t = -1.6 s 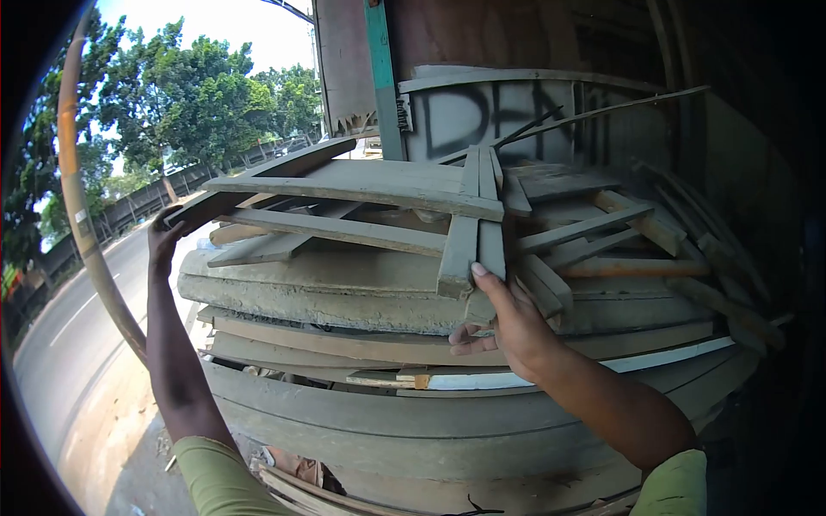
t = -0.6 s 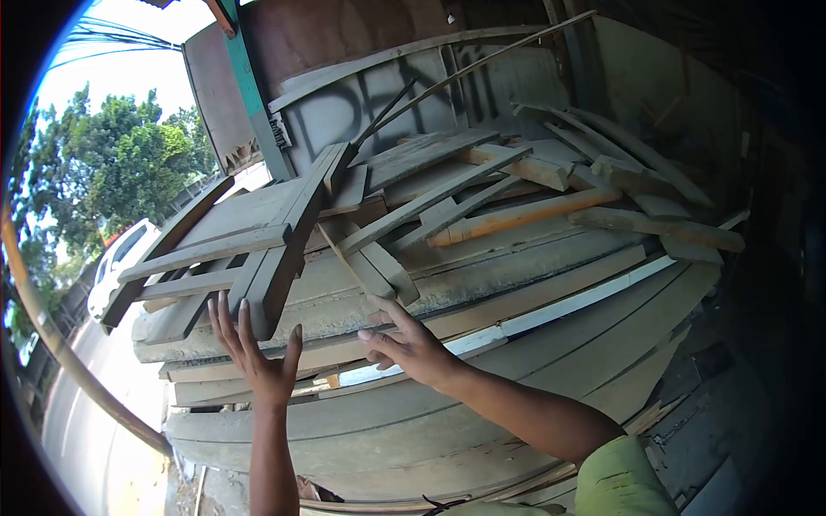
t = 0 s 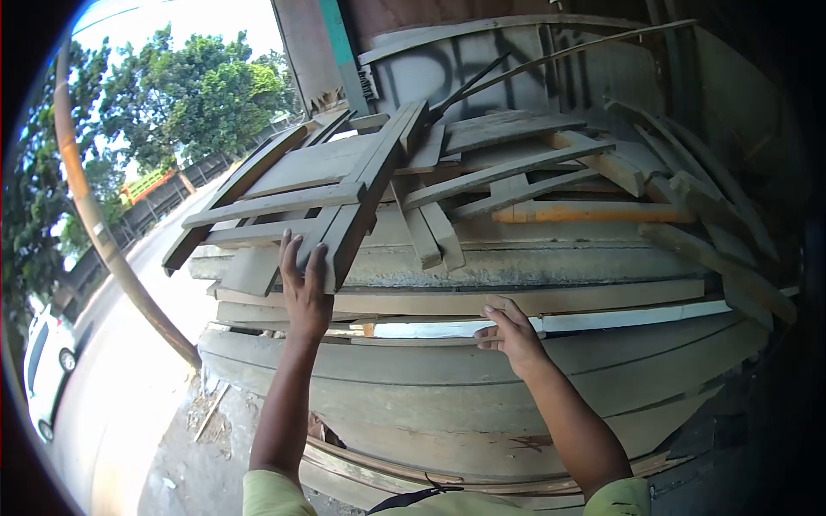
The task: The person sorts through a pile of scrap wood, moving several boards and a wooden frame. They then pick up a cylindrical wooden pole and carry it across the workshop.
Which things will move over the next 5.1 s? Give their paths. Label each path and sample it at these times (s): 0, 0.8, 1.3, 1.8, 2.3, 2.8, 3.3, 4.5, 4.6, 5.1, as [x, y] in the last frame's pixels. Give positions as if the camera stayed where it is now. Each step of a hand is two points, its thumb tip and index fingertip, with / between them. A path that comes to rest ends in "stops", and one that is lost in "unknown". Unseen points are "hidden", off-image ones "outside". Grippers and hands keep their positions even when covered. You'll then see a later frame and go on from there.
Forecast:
grey wooden frame with slats and panel: [294, 193] [266, 196] [243, 209] [235, 210] [241, 206] [266, 192] [321, 151] stops
grey wooden frame with two thin slats: [510, 183] [506, 181] [510, 159] [522, 122] [534, 118] [525, 127] [540, 130] [540, 119] [540, 117] [546, 124]
wooden frame with orange rail and wide board: [574, 193] [574, 193] [574, 193] [574, 193] [574, 193] [574, 193] [574, 193] [589, 178] [589, 179] [599, 182]
left hand: [318, 269]/[323, 246] [327, 211]/[303, 177] [317, 202]/[294, 169] [328, 190]/[306, 156] [326, 176]/[303, 139] [342, 204]/[322, 164] [433, 187]/[447, 201] [457, 113]/[478, 118] [455, 115]/[475, 123] [462, 121]/[483, 123]
right hand: [489, 308]/[486, 302] [448, 228]/[439, 237] [455, 197]/[441, 213] [461, 118]/[437, 146] [480, 103]/[442, 124] [484, 115]/[447, 141] [492, 136]/[452, 158] [570, 184]/[567, 189] [565, 185]/[567, 192] [583, 188]/[581, 192]

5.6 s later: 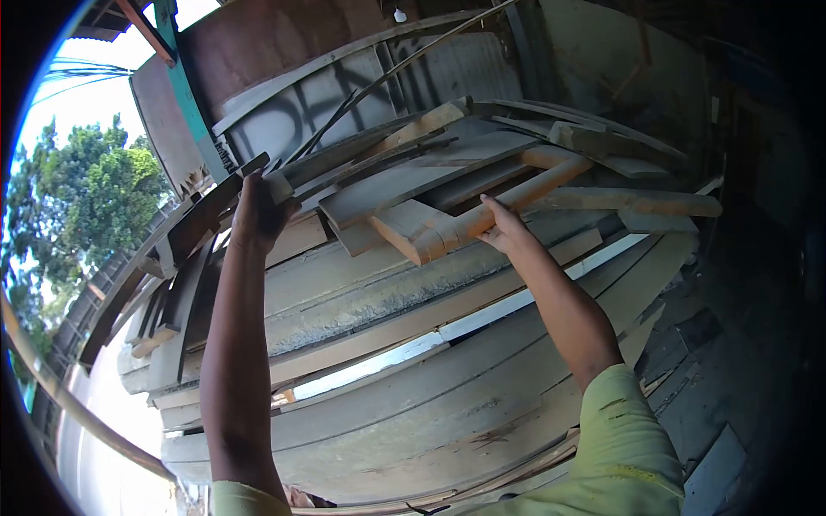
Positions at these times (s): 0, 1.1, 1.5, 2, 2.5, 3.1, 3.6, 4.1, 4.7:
grey wooden frame with two thin slats: [364, 148] [354, 158] [362, 159] [355, 167] [354, 166] [354, 167] [344, 174] [359, 171] [367, 168]
wooden frame with orange rail and wide board: [458, 193] [443, 202] [444, 198] [440, 194] [438, 205] [456, 196] [449, 204] [455, 201] [458, 190]
left hand: [263, 169]/[285, 168] [263, 176]/[279, 176] [276, 196]/[292, 194] [277, 203]/[294, 204] [266, 201]/[283, 199] [276, 210]/[294, 205] [268, 214]/[283, 213] [276, 219]/[292, 211] [277, 227]/[290, 220]
right hand: [485, 193]/[483, 198] [392, 266]/[404, 235] [384, 260]/[406, 227] [390, 246]/[408, 212] [387, 253]/[397, 218] [354, 222]/[361, 232] [354, 229]/[359, 234] [554, 238]/[535, 237] [505, 195]/[513, 194]

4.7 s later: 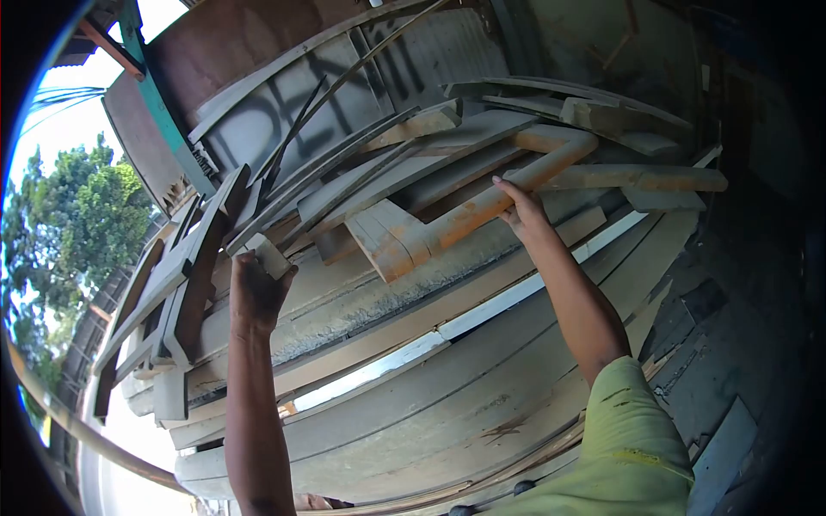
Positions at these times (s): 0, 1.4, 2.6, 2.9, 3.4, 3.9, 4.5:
grey wooden frame with two thin slats: [342, 168] [350, 186] [335, 184] stops
wooden frame with orange rail and wide board: [445, 181] [460, 196] [506, 167] [512, 158] [506, 161] [521, 159] [563, 141]
grey wooden frame with slats and wide top board: [581, 103] [581, 103] [611, 106] [608, 92] [602, 74] [602, 76] [601, 82]
left hand: [247, 250]/[261, 239] [259, 283]/[276, 272] [521, 224]/[514, 197] [530, 221]/[522, 197] [570, 180]/[560, 163] [580, 175]/[570, 163] [589, 186]/[578, 163]
right hand: [498, 184]/[507, 181] [636, 467]/[629, 473] [653, 131]/[652, 138] [646, 102]/[640, 106] [628, 70]/[621, 78] [618, 67]/[610, 77] [612, 68]/[605, 76]

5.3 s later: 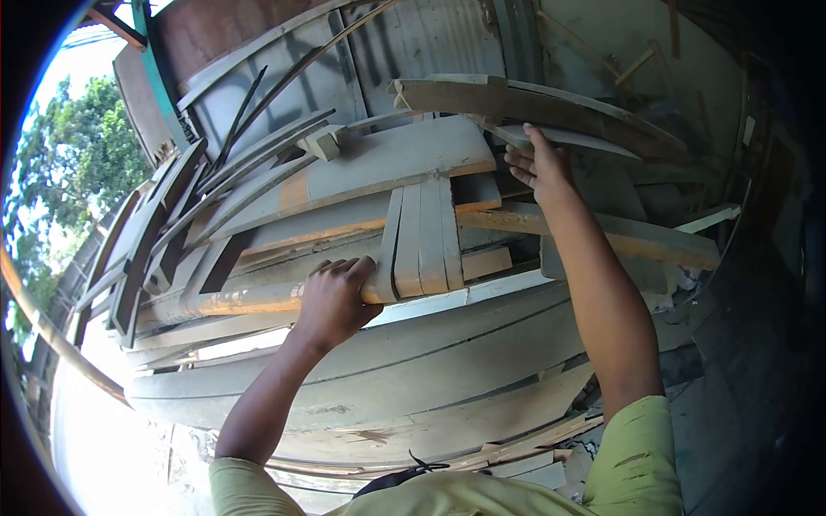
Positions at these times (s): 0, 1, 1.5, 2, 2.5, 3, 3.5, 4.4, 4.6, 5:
grey wooden frame with two thin slats: [243, 178] [243, 178] [243, 178] [243, 178] [243, 178] [243, 178] [243, 178] [237, 199] [242, 192] [245, 181]
wooden frame with orange rail and wide board: [333, 213] [336, 220] [346, 224] [294, 240] [258, 248] [281, 219] [311, 216] [356, 211] stops
grey wooden frame with slats and wide top board: [529, 114] [543, 119] [548, 115] [507, 107] [433, 122] [433, 122] [433, 122] [433, 122] [433, 122] [517, 128]
left hand: [375, 301]/[366, 275] [434, 202]/[420, 223] [417, 228]/[398, 260] [272, 251]/[269, 238] [168, 319]/[185, 298] [163, 285]/[171, 265] [186, 308]/[193, 286] [164, 284]/[149, 272] stops
right hand: [524, 125]/[523, 136] [541, 159]/[531, 167] [541, 141]/[531, 147] [548, 138]/[535, 154] [440, 282]/[426, 278] [420, 272]/[425, 252] [499, 246]/[505, 235] [519, 214]/[575, 199] [545, 210]/[584, 222] [558, 218]/[600, 227]

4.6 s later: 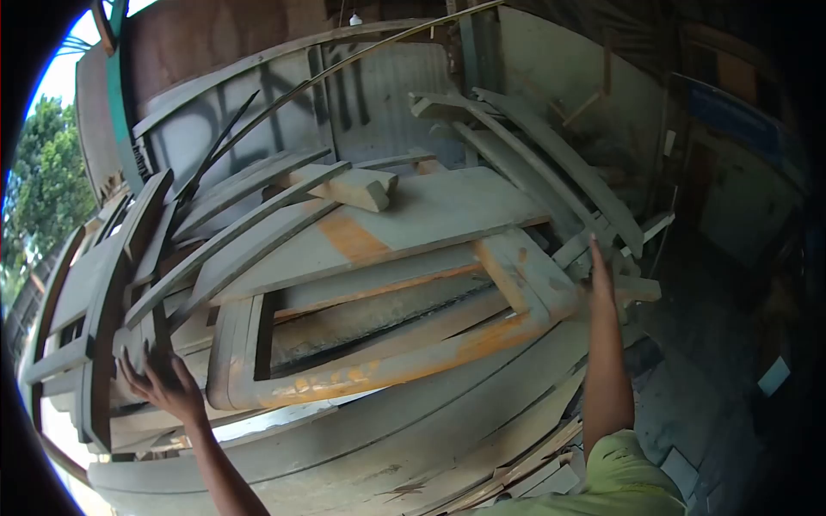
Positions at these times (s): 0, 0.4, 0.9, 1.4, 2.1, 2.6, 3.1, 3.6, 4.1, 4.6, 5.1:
grey wooden frame with two thin slats: [245, 235] [253, 220] [254, 222] [252, 218] [247, 219] [247, 216] [252, 218] [247, 223] [248, 222] [246, 230] [243, 220]
wooden frame with orange rail and wide board: [374, 264] [374, 264] [374, 264] [374, 264] [374, 264] [374, 264] [374, 264] [374, 264] [374, 264] [370, 260] [372, 223]
grey wooden frame with slats and wide top board: [539, 174] [569, 179] [586, 187] [588, 188] [579, 168] [572, 174] [578, 178] [577, 194] stops
left hand: [167, 357]/[143, 342] [169, 354]/[140, 345] [162, 351]/[137, 344] [162, 352]/[137, 344] [164, 354]/[135, 349] [163, 355]/[132, 344] [168, 359]/[136, 347] [167, 357]/[138, 345] [167, 353]/[142, 345] [161, 347]/[139, 335] [157, 325]/[124, 306]
right hand: [596, 239]/[604, 246] [589, 245]/[608, 248] [621, 245]/[631, 243] [619, 255]/[625, 256] [603, 203]/[617, 217] [578, 229]/[604, 238] [600, 238]/[614, 239] [623, 269]/[631, 274] [607, 292]/[609, 280] [588, 269]/[546, 259] [597, 219]/[549, 212]

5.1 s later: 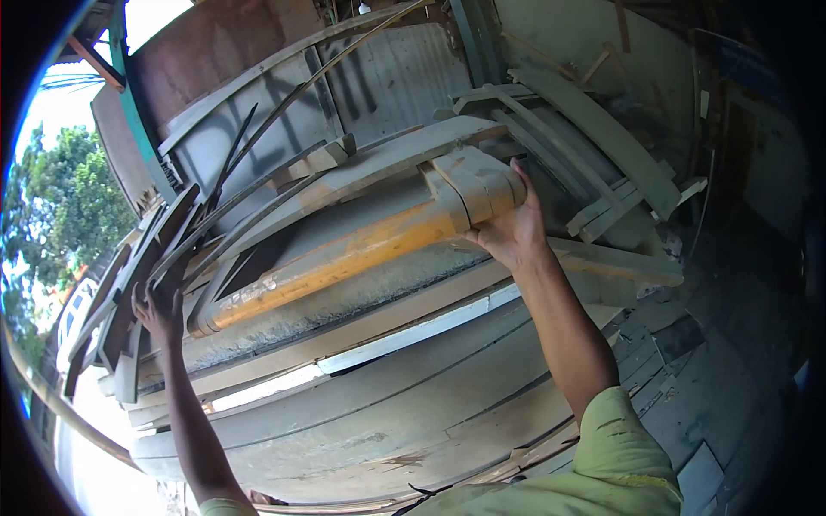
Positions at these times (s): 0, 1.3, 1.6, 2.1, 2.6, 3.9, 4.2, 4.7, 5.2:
grey wooden frame with two thin slats: [239, 209] [215, 244] stops
wooden frame with orange rail and wide board: [355, 200] [308, 208] [325, 216] [308, 255] [302, 308] [337, 354] [341, 356] [334, 368] [313, 402]
left hand: [173, 292]/[148, 279] [303, 255]/[284, 222] [312, 281]/[294, 252] [275, 372]/[250, 361] [217, 432]/[198, 424] [257, 484]/[264, 471] [266, 488]/[268, 475] [249, 492]/[249, 476] [209, 493]/[211, 476]
right hand: [523, 161]/[472, 163] [496, 194]/[463, 201] [493, 153]/[443, 151] [478, 205]/[447, 199] [451, 360]/[430, 333] [504, 252]/[468, 260] [470, 267]/[448, 270] [466, 294]/[453, 284] [445, 377]/[419, 378]

